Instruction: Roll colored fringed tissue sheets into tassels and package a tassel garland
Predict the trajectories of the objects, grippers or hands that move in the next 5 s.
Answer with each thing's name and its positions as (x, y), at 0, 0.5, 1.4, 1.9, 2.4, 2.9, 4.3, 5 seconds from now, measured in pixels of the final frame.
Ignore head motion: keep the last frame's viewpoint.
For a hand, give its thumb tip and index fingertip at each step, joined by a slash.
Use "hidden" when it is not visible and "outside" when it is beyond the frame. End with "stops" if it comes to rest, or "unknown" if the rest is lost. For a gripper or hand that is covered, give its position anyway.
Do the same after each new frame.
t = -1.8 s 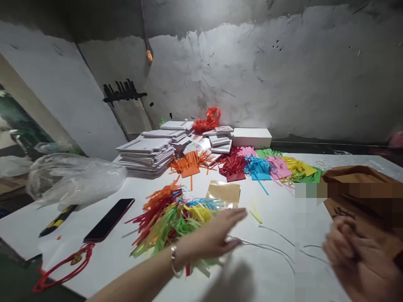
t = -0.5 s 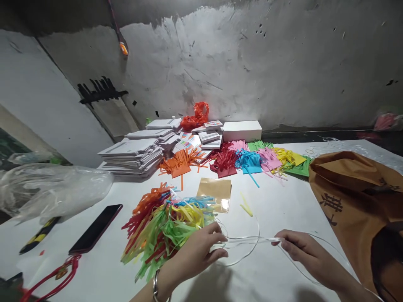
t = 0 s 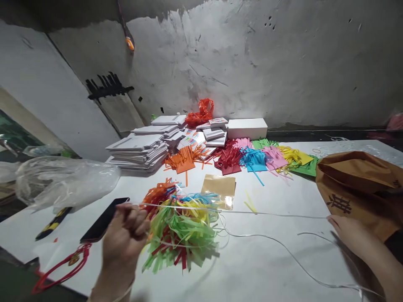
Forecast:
multicolored tassel garland with white string: (179, 228) (179, 228) (178, 227) (177, 235) (198, 246) (203, 248) (221, 247) (229, 234)

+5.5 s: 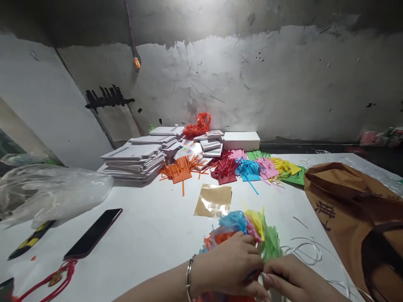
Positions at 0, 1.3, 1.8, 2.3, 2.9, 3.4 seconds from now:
multicolored tassel garland with white string: (243, 243) (212, 274) (193, 238) (201, 256) (232, 285) (258, 276)
left hand: (269, 294)/(257, 274) (227, 219)/(220, 230) (191, 194)/(187, 205) (220, 219)/(214, 233) (254, 266)/(251, 272) outside/(249, 232)

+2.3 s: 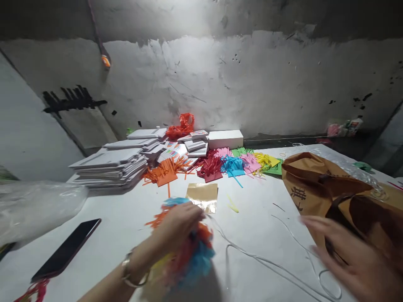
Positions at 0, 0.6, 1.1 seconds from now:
multicolored tassel garland with white string: (184, 250) (213, 269) (237, 258)
left hand: (201, 213)/(196, 227) (231, 248)/(230, 254) (240, 281)/(230, 222)
right hand: (309, 247)/(304, 224) (225, 280)/(225, 236) (225, 268)/(224, 261)

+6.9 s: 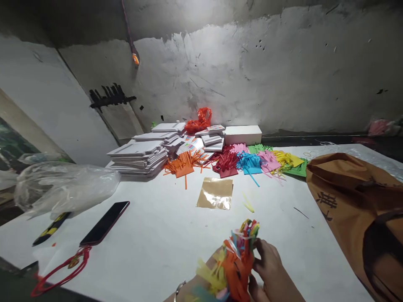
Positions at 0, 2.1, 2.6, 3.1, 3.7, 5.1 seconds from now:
multicolored tassel garland with white string: (232, 264) hidden (194, 236) stops

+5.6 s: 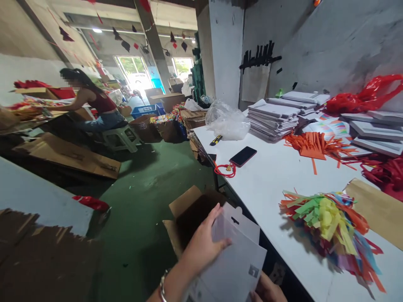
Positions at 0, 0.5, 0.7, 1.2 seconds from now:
flat white tassel bunting package: (228, 262) (231, 271) (231, 273) (229, 275)
left hand: (233, 241)/(223, 207) (235, 246)/(241, 245) (237, 251)/(246, 250) (234, 253)/(244, 252)

